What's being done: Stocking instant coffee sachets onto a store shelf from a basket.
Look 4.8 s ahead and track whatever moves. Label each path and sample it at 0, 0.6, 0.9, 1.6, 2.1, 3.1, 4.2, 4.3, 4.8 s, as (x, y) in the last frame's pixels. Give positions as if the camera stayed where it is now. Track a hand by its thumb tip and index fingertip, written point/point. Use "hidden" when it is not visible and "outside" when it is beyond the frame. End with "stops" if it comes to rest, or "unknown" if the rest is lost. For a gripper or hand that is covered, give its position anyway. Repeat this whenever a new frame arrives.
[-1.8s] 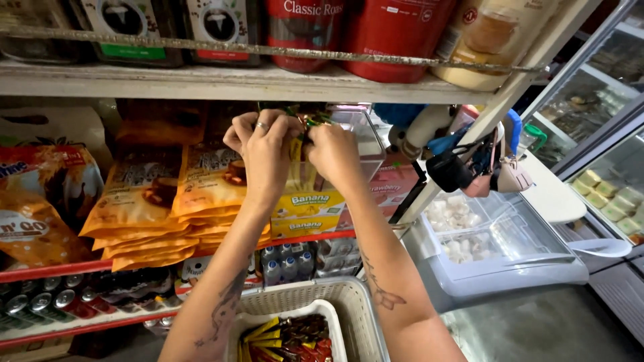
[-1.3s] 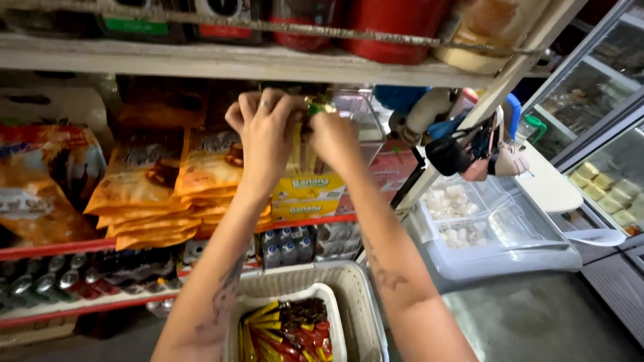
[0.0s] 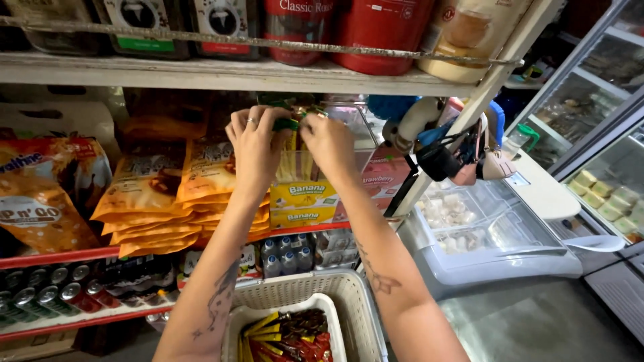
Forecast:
bunch of yellow-green and red coffee sachets: (292, 141) (285, 134) (287, 134) (284, 134) (276, 134) (263, 129) hidden hidden hidden
left hand: (287, 131)/(283, 109) (285, 140)/(252, 114) (273, 141)/(248, 118) (284, 135)/(249, 109) (276, 129)/(250, 101) (286, 133)/(236, 126) outside/(290, 361) (291, 360)/(288, 360) (284, 351)/(285, 353)
right hand: (301, 126)/(304, 125) (296, 136)/(298, 136) (326, 131)/(341, 113) (288, 152)/(305, 148) (276, 119)/(307, 92) (294, 161)/(300, 126) (308, 348)/(296, 334) (307, 350)/(297, 336) (304, 356)/(303, 348)

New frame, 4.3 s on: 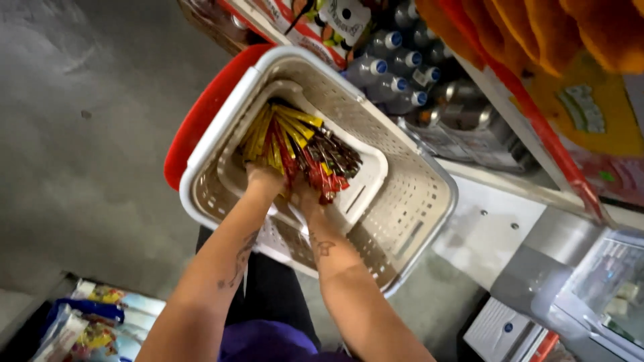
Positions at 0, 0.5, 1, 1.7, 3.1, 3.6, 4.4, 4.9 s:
yellow coffee sachet with green tip: hidden hidden hidden (347, 194) hidden hidden hidden outside
left hand: (268, 180)/(266, 174) (269, 165)/(269, 166) (268, 172)/(269, 170) (340, 205)/(343, 187) unknown
right hand: (289, 190)/(292, 169) (282, 186)/(287, 178) (268, 181)/(275, 172) (354, 216)/(356, 205) unknown

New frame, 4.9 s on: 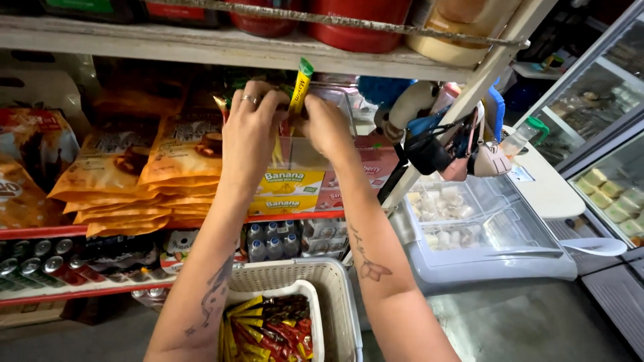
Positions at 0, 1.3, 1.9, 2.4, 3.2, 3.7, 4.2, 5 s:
bunch of yellow-green and red coffee sachets: (270, 111) (263, 92) (265, 95) (266, 99) (268, 118) (268, 121) (269, 116) (266, 115)
yellow coffee sachet with green tip: (298, 96) (284, 100) hidden hidden (271, 123) stops
left hand: (283, 114)/(285, 98) (280, 108)/(274, 101) (278, 110)/(275, 94) (275, 111)/(280, 98) (240, 121)/(211, 91) (239, 120)/(226, 97) (257, 122)/(236, 107) (257, 126)/(218, 97)
right hand: (299, 118)/(303, 105) (294, 125)/(294, 108) (294, 124)/(293, 111) (296, 129)/(295, 111) (296, 114)/(299, 107) (276, 129)/(304, 101) (277, 130)/(298, 110) (261, 123)/(298, 93)

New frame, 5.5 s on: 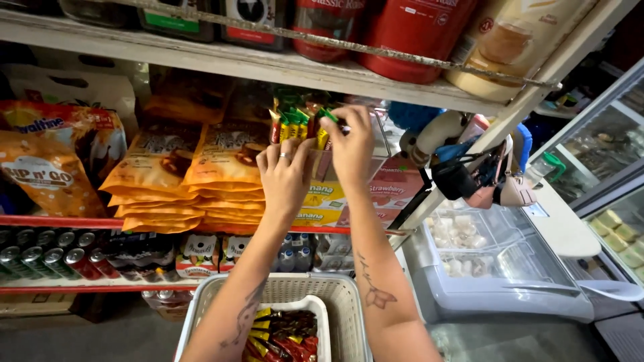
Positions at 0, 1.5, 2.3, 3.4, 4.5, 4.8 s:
yellow coffee sachet with green tip: (324, 133) hidden hidden hidden (342, 131) (342, 131)
yellow coffee sachet with green tip: hidden hidden hidden hidden (285, 303) (325, 298)
left hand: (314, 154)/(309, 140) outside outside outside (283, 292)/(283, 289) (328, 285)/(327, 282)
right hand: (320, 121)/(333, 117) (299, 338)/(304, 321) (270, 343)/(269, 321) (288, 335)/(276, 320) (286, 328)/(291, 302) (335, 322)/(324, 326)

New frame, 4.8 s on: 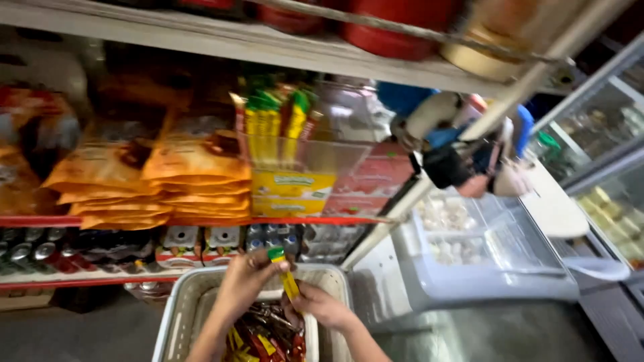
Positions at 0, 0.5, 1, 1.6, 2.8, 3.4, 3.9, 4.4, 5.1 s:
yellow coffee sachet with green tip: (286, 276) (333, 245) (356, 123) hidden hidden hidden hidden hidden hidden
yellow coffee sachet with green tip: hidden hidden hidden hidden hidden hidden hidden (257, 280) (355, 95)
left hand: (286, 265)/(287, 262) (342, 223)/(335, 225) (379, 183)/(379, 143) (336, 161)/(331, 151) (233, 326)/(230, 325) outside outside (256, 280)/(247, 279) (359, 142)/(351, 111)
right hand: (295, 296)/(287, 299) (331, 264)/(329, 251) (356, 127)/(343, 114) (303, 92)/(310, 79) (301, 226)/(292, 227) (260, 357)/(256, 360) (257, 361)/(259, 357) (266, 298)/(266, 288) (349, 107)/(357, 104)

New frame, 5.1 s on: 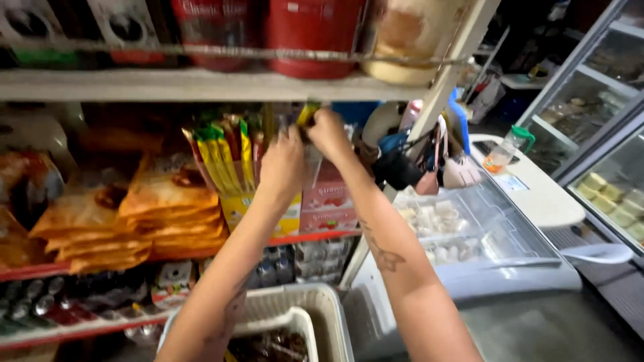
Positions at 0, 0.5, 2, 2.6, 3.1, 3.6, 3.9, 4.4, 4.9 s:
yellow coffee sachet with green tip: (306, 116) (282, 122) (277, 123) hidden hidden hidden hidden hidden (273, 113)
pair of yellow coffee sachets with green tips: hidden hidden hidden hidden hidden hidden (262, 349) (244, 269) (282, 258)
left hand: (304, 153)/(292, 128) (302, 138)/(301, 137) (300, 138)/(293, 127) (284, 215)/(277, 207) outside outside outside (248, 274)/(257, 271) (288, 269)/(278, 262)
right hand: (301, 126)/(310, 123) (296, 113)/(293, 105) (288, 118)/(291, 110) (276, 158)/(274, 155) outside outside/(239, 352) (276, 357)/(281, 359) (264, 288)/(250, 280) (292, 260)/(295, 258)

